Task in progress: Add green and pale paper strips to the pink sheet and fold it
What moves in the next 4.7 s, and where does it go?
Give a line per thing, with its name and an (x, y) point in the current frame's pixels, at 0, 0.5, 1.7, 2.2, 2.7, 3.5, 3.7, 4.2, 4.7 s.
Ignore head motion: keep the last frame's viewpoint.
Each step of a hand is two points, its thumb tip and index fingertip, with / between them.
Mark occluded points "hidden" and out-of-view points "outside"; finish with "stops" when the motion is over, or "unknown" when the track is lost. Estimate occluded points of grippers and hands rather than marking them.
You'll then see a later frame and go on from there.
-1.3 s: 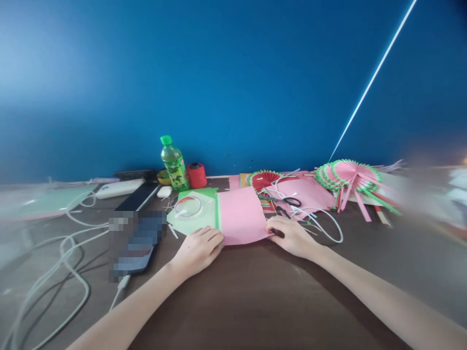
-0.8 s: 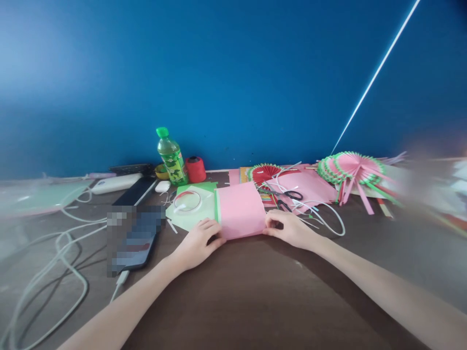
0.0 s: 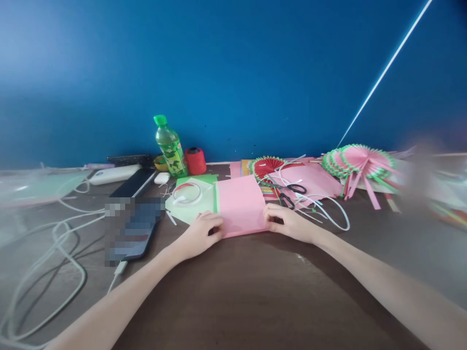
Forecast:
left hand: (224, 231)/(216, 236) (224, 229)/(216, 235) (223, 232)/(215, 236) (224, 233)/(216, 237) (224, 233)/(217, 238) (223, 233)/(216, 236) (223, 233)/(216, 233) (216, 233)/(215, 235) (214, 234)/(217, 233)

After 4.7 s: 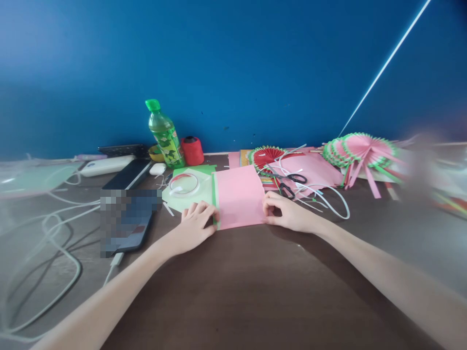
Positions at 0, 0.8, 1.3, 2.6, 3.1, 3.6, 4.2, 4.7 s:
left hand: (211, 226)/(215, 224) (217, 229)/(237, 227) (230, 241)/(239, 226) (229, 244)/(239, 224) (233, 246)/(243, 225) (228, 247)/(240, 226) stops
right hand: (265, 220)/(270, 217) (265, 218)/(247, 222) (268, 219)/(243, 226) (269, 218)/(250, 227) (269, 217)/(248, 227) (271, 217)/(256, 226) (271, 217)/(262, 222) (273, 226)/(273, 221)

